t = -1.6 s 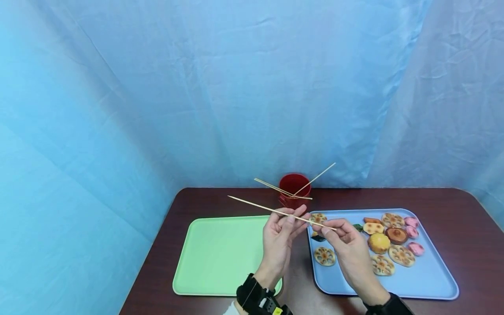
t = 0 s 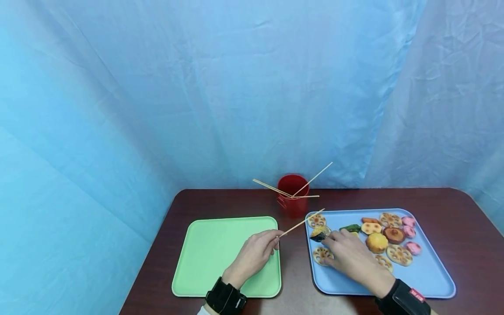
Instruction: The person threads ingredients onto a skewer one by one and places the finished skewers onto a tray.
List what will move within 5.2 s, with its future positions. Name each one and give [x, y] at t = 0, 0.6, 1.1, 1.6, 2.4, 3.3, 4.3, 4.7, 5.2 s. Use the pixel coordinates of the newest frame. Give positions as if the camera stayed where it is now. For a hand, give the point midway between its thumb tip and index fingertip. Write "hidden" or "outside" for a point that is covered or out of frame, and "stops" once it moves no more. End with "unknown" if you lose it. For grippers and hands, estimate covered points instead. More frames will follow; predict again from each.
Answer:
bamboo skewer: [295, 227] [294, 229] [297, 231] [299, 231] [302, 232] [302, 233] [308, 231] [316, 228] [319, 228]
lotus root slice: [322, 256] [322, 258] [323, 254] [335, 233] [348, 211] [339, 213] [330, 218] [319, 226] [311, 232]
left hand: [283, 237] [282, 239] [284, 239] [287, 239] [289, 241] [290, 242] [295, 242] [301, 240] [303, 239]
right hand: [323, 252] [322, 256] [324, 249] [335, 227] [352, 208] [344, 210] [338, 213] [326, 221] [316, 228]

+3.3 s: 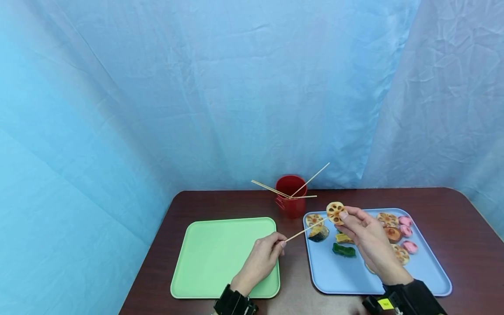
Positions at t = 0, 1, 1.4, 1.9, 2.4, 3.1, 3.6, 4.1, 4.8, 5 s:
bamboo skewer: [300, 233] [306, 231] [314, 228] [317, 227] [305, 228] [299, 228] [301, 230] [298, 230] stops
lotus root slice: [336, 213] [328, 218] [317, 226] [309, 232] [297, 232] [293, 233] [294, 235] [291, 235] stops
green-skinned pumpkin wedge: [318, 233] [318, 233] [318, 233] [318, 233] [318, 233] [318, 233] [316, 233] [318, 235] [328, 223] [331, 222]
left hand: [288, 242] [294, 242] [299, 240] [302, 239] [291, 240] [287, 241] [287, 241] [285, 242] stops
right hand: [342, 210] [336, 212] [324, 221] [314, 228] [324, 220] [319, 226] [317, 231] [320, 234] [329, 223] [332, 222]

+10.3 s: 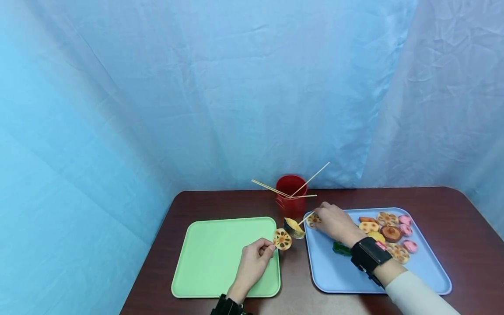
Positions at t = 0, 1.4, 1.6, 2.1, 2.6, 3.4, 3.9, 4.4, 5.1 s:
bamboo skewer: [288, 234] hidden [290, 234] [291, 234] [294, 237] [301, 240] [300, 240] [300, 239] [304, 238]
lotus root slice: [282, 239] hidden [284, 239] [286, 241] [288, 242] [293, 245] [293, 245] [293, 245] [296, 242]
green-skinned pumpkin wedge: [294, 228] hidden [295, 228] [297, 229] [300, 231] [306, 235] [307, 235] [306, 234] [310, 232]
lotus root slice: [315, 220] [323, 219] [326, 217] [331, 221] [336, 218] [338, 215] [336, 215] [330, 221] [323, 225]
right hand: [314, 220] [322, 219] [325, 218] [332, 217] [339, 214] [344, 209] [341, 210] [334, 214] [327, 220]

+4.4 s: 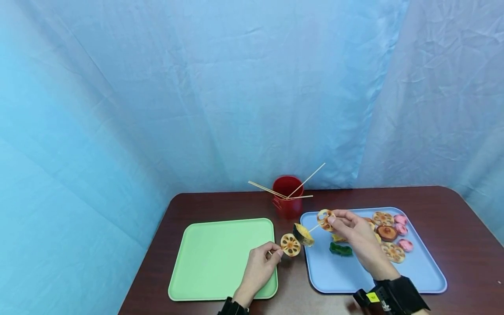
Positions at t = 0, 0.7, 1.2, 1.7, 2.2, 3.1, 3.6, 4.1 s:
bamboo skewer: [298, 240] [301, 238] [300, 239] [301, 238] [299, 238] [295, 237] [283, 237] [247, 239]
lotus root slice: [291, 245] [294, 242] [293, 244] [293, 244] [291, 245] [286, 241] [274, 242] [242, 245]
green-skinned pumpkin wedge: [303, 234] [307, 232] [306, 233] [306, 233] [305, 234] [299, 232] [287, 233] [252, 232]
lotus root slice: [326, 220] [319, 225] [318, 227] [319, 227] [317, 228] [313, 228] [301, 227] [263, 224]
left hand: [283, 251] [285, 250] [286, 251] [284, 251] [283, 249] [279, 245] [267, 246] [237, 252]
right hand: [331, 214] [324, 220] [322, 223] [322, 223] [320, 225] [315, 225] [324, 217] [347, 214]

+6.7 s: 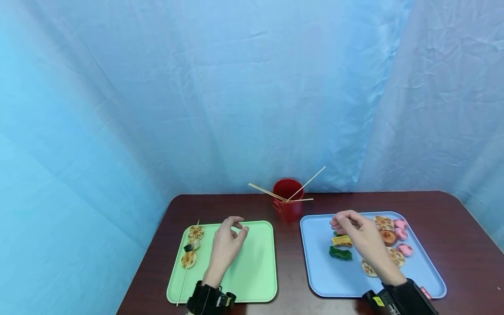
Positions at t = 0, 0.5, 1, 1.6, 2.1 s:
bamboo skewer: [295, 200] [295, 200] [299, 200] [316, 202] [327, 200]
left hand: [247, 223] [266, 227] [270, 229] [273, 228] [279, 226]
right hand: [336, 215] [313, 204] [310, 200] [338, 205] [359, 206]

